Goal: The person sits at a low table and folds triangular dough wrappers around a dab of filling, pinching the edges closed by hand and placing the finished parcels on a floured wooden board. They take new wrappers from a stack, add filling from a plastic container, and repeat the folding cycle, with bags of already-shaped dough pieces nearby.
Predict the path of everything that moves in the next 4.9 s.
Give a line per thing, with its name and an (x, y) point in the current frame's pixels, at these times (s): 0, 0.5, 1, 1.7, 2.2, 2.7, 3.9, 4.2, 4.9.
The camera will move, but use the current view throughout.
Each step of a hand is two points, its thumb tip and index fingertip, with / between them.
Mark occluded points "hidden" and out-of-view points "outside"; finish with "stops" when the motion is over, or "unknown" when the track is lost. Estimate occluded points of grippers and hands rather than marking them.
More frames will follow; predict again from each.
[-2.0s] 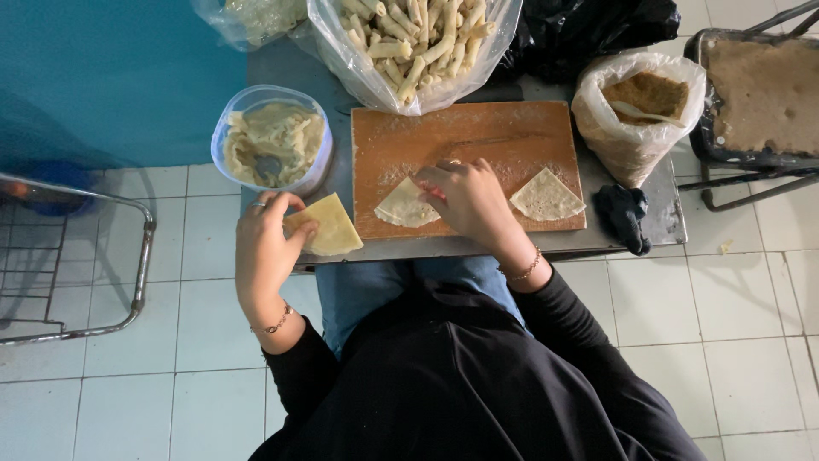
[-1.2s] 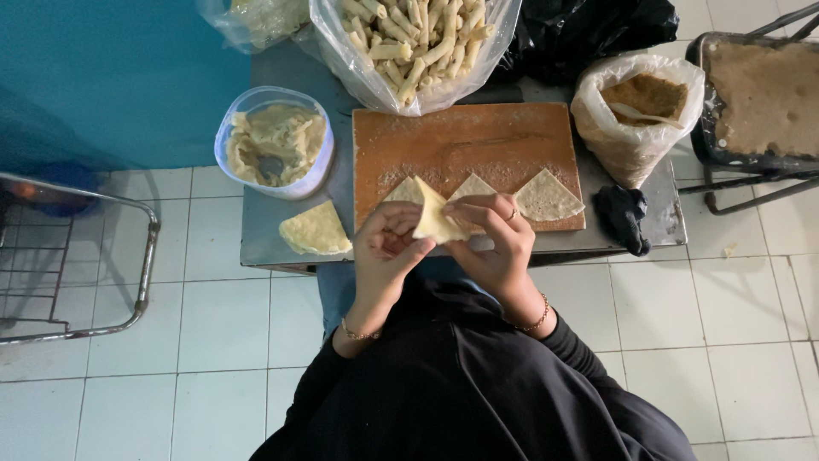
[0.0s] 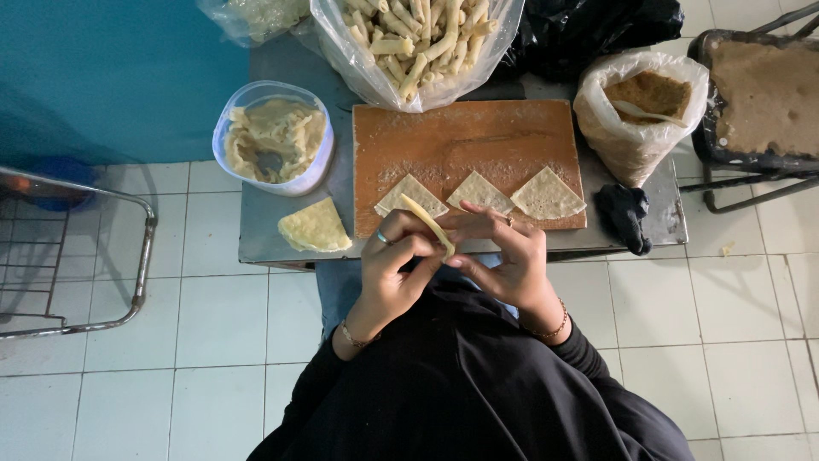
small stack of dough wrappers: (431, 224) (431, 229) (433, 235) (432, 229) (438, 233) (436, 224) (421, 203) (437, 199) (437, 207)
triangular dough wrapper: hidden hidden hidden (463, 254) (469, 236) (502, 197) (517, 132) (529, 131) (529, 131)
left hand: (451, 250)/(437, 251) (454, 260)/(443, 257) (457, 267)/(444, 266) (440, 272)/(431, 268) (423, 273)/(417, 266) (391, 249)/(395, 243) (407, 222)/(402, 215) (439, 239)/(434, 229) (448, 247)/(436, 241)
right hand: (443, 260)/(454, 233) (451, 256)/(458, 240) (456, 263)/(458, 248) (475, 244)/(467, 241) (499, 213)/(489, 217) (556, 166)/(543, 163) (522, 128)/(524, 129) (444, 246)/(449, 222) (456, 251)/(452, 238)

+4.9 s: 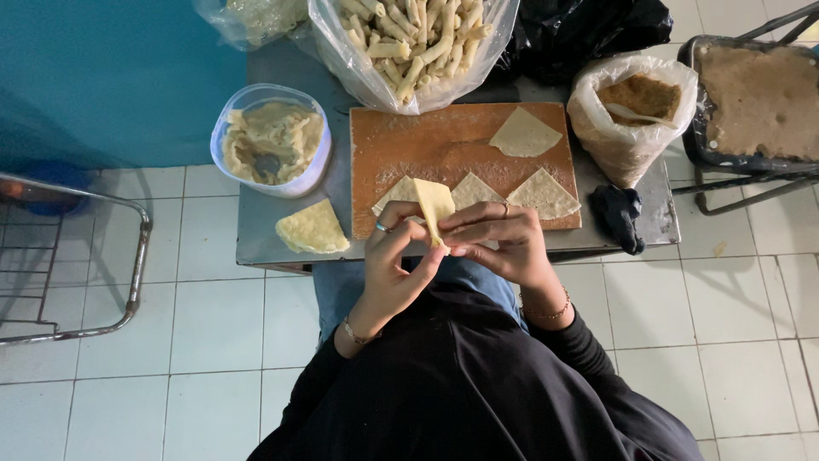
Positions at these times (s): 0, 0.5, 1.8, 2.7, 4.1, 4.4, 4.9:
small stack of dough wrappers: (434, 209) (437, 208) (439, 220) (437, 217) (305, 228) stops
triangular dough wrapper: hidden hidden (456, 246) (450, 240) (451, 233) (453, 232) (444, 234)
left hand: (445, 248)/(433, 242) (448, 250)/(443, 243) (430, 252)/(421, 256) (432, 249)/(424, 245) (445, 243)/(430, 226) (446, 245)/(438, 230) (430, 230)/(426, 225)
right hand: (453, 251)/(449, 239) (453, 249)/(455, 236) (475, 231)/(471, 230) (453, 229)/(457, 223) (462, 237)/(455, 217) (459, 233)/(464, 198) (456, 233)/(461, 190)

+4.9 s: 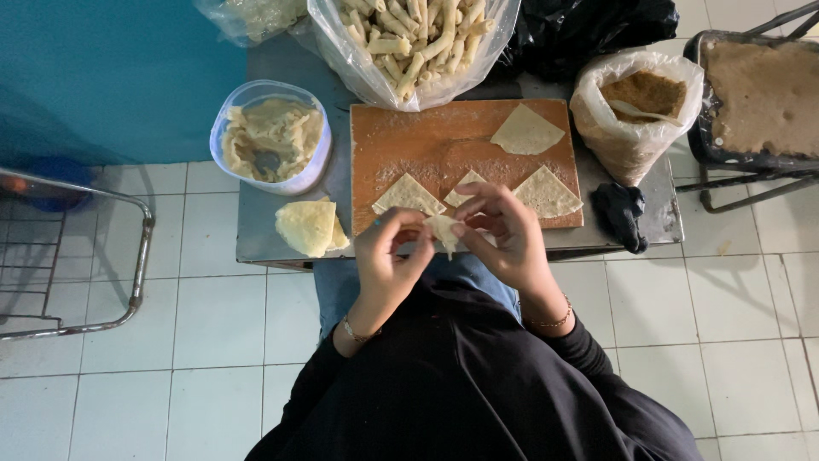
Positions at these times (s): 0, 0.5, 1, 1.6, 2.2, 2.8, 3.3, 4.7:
triangular dough wrapper: (445, 232) (447, 226) (454, 206) (496, 189) (486, 161) (478, 136) (465, 140) (465, 140)
triangular dough wrapper: hidden (424, 221) (422, 221) (406, 203) (390, 217) (399, 211) (397, 210) (411, 150)
left hand: (430, 228)/(427, 223) (436, 233)/(412, 209) (416, 220)/(393, 209) (385, 206)/(365, 197) (395, 202)/(395, 193) (393, 199)/(394, 189) (392, 196)/(392, 189) (392, 144)/(390, 145)
right hand: (457, 231)/(462, 188) (454, 223)/(464, 192) (481, 195)/(495, 166) (552, 170)/(567, 146) (444, 139)/(446, 118) (487, 111)/(475, 105) (484, 124)/(479, 111) (420, 148)/(429, 145)

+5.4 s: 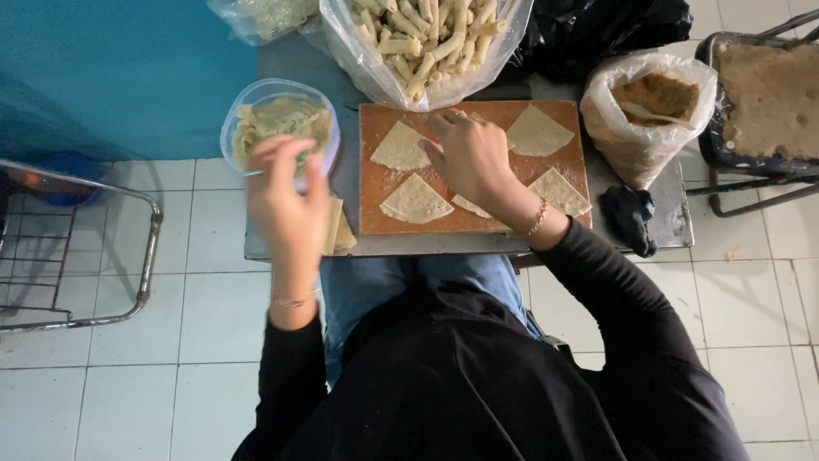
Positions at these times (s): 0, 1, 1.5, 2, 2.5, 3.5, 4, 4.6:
plastic container of filling: (280, 132) (298, 125) (307, 123) (310, 122) (290, 134) stops
left hand: (316, 162)/(308, 148) (330, 178)/(243, 127) (344, 178)/(266, 130) (345, 170)/(278, 131) (328, 178)/(228, 124) (419, 246)/(419, 213) (414, 240)/(416, 217) (414, 239)/(418, 213)
right hand: (424, 146)/(429, 128) (290, 155)/(278, 133) (301, 157)/(282, 134) (308, 156)/(300, 141) (422, 162)/(412, 122) (434, 215)/(433, 191) (414, 237)/(411, 203) (441, 201)/(453, 185)

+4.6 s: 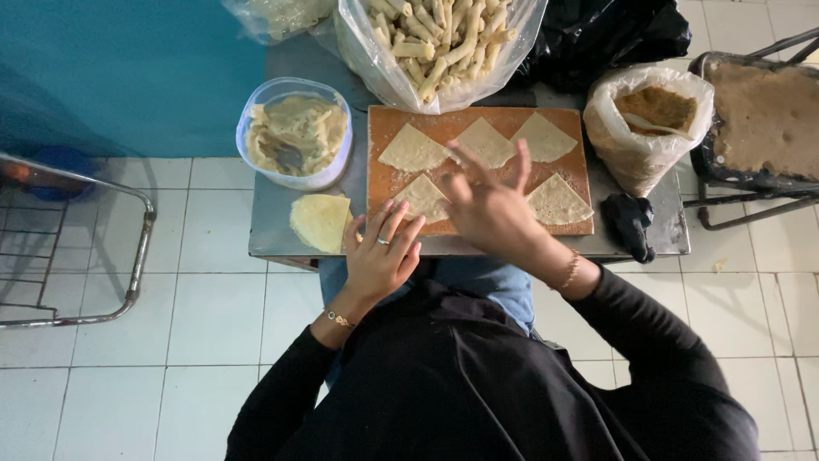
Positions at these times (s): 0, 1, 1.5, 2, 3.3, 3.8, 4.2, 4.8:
left hand: (415, 242)/(420, 216) (476, 242)/(479, 209) (476, 243)/(478, 212) (472, 247)/(480, 212) (528, 252)/(536, 213) stops
right hand: (443, 205)/(455, 189) (493, 220)/(492, 187) (477, 237)/(485, 215) (468, 250)/(488, 192) (546, 232)/(560, 190) (530, 236)/(553, 204) (569, 183)/(583, 154) (552, 152)/(543, 107)

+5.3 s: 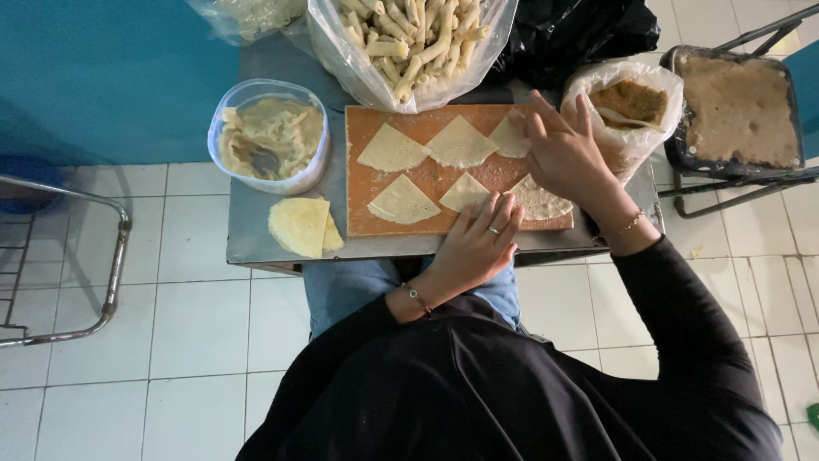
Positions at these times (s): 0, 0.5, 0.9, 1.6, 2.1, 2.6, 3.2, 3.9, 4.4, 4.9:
plastic container of filling: (269, 136) (269, 136) (269, 136) (269, 136) (269, 136) (275, 137) (296, 140) (308, 137) (306, 137) (288, 136)
left hand: (512, 245)/(518, 206) (512, 245)/(520, 206) (513, 246)/(519, 207) (511, 247)/(518, 207) (371, 186)/(345, 159) (240, 152)/(241, 135) (262, 179)/(234, 128) (275, 185)/(253, 134) (273, 187)/(248, 133) (254, 169)/(231, 131)
right hand: (531, 152)/(517, 113) (540, 149)/(532, 117) (534, 144)/(519, 106) (536, 162)/(529, 112) (546, 153)/(539, 130) (467, 169)/(455, 154) (352, 193)/(348, 169) (316, 192)/(296, 162) (321, 177)/(302, 154) (498, 129)/(499, 101)

